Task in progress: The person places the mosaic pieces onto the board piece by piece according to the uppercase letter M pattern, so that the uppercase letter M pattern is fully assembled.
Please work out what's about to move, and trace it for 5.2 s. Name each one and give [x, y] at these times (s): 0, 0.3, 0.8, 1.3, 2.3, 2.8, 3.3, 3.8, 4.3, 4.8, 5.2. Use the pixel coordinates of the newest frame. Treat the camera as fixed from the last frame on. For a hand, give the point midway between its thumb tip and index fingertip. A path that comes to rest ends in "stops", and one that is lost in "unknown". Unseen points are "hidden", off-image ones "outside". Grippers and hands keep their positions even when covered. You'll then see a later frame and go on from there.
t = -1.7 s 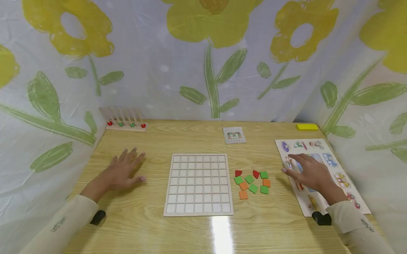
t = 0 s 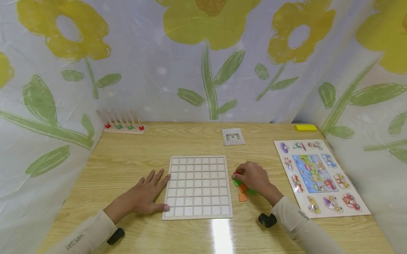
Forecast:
red quarter-circle mosaic piece: [236, 174] [235, 174] [235, 171] [235, 170] [233, 171] [234, 167] [231, 165] [227, 168] [224, 169] [220, 171] [214, 174]
right hand: [229, 174] [228, 173] [228, 172] [227, 171] [225, 172] [227, 169] [223, 168] [218, 170] [215, 172] [211, 173] [207, 175]

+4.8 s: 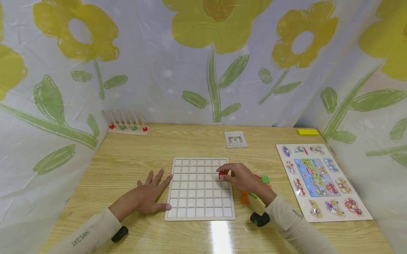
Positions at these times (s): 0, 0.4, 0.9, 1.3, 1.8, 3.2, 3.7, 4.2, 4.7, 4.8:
red quarter-circle mosaic piece: [223, 173] [217, 176] [212, 175] [209, 176] [205, 174] [189, 175] [185, 176] stops
right hand: [214, 175] [209, 177] [206, 174] [204, 175] [200, 173] [185, 175] [181, 177] stops

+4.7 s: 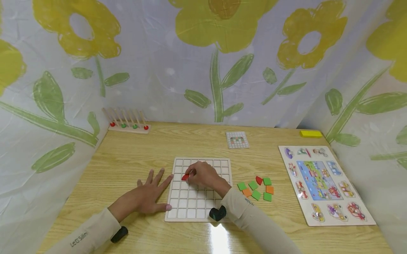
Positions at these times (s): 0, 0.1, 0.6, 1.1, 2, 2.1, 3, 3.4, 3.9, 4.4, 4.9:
right hand: [182, 177] [182, 177] [181, 177] [181, 178] [205, 165] [213, 164] [250, 171] [260, 177] stops

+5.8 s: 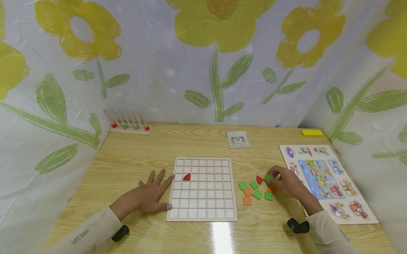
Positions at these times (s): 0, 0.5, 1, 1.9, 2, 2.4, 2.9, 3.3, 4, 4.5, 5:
green square mosaic piece: [268, 177] [264, 174] [257, 174] [239, 174] [238, 174] [228, 176] [216, 179] [209, 179] [199, 177] [196, 177] [194, 176]
right hand: [261, 176] [256, 173] [249, 174] [233, 175] [231, 175] [222, 176] [210, 180] [204, 178] [194, 177] [191, 177] [189, 176]

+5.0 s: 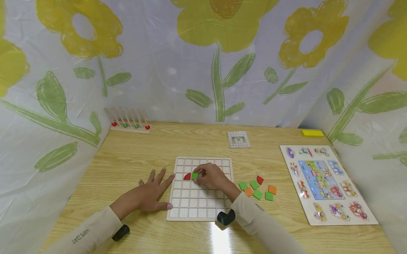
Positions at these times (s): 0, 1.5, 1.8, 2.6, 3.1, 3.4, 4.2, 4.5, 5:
right hand: [190, 176] [191, 176] [196, 173] [221, 170] [239, 172] [249, 172] [264, 187] stops

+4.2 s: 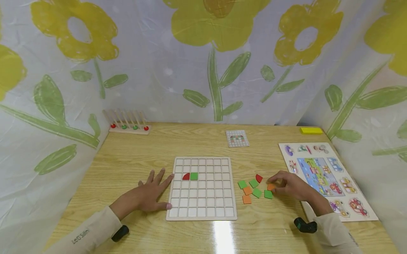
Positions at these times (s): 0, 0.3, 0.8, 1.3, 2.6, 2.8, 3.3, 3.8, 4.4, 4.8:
orange square mosaic piece: [271, 187] [272, 187] [272, 186] [276, 186] [269, 182] [267, 182] [261, 181] [256, 181] [250, 181] [248, 180]
right hand: [263, 185] [263, 186] [263, 186] [265, 186] [260, 181] [258, 180] [253, 179] [249, 179] [244, 179] [241, 179]

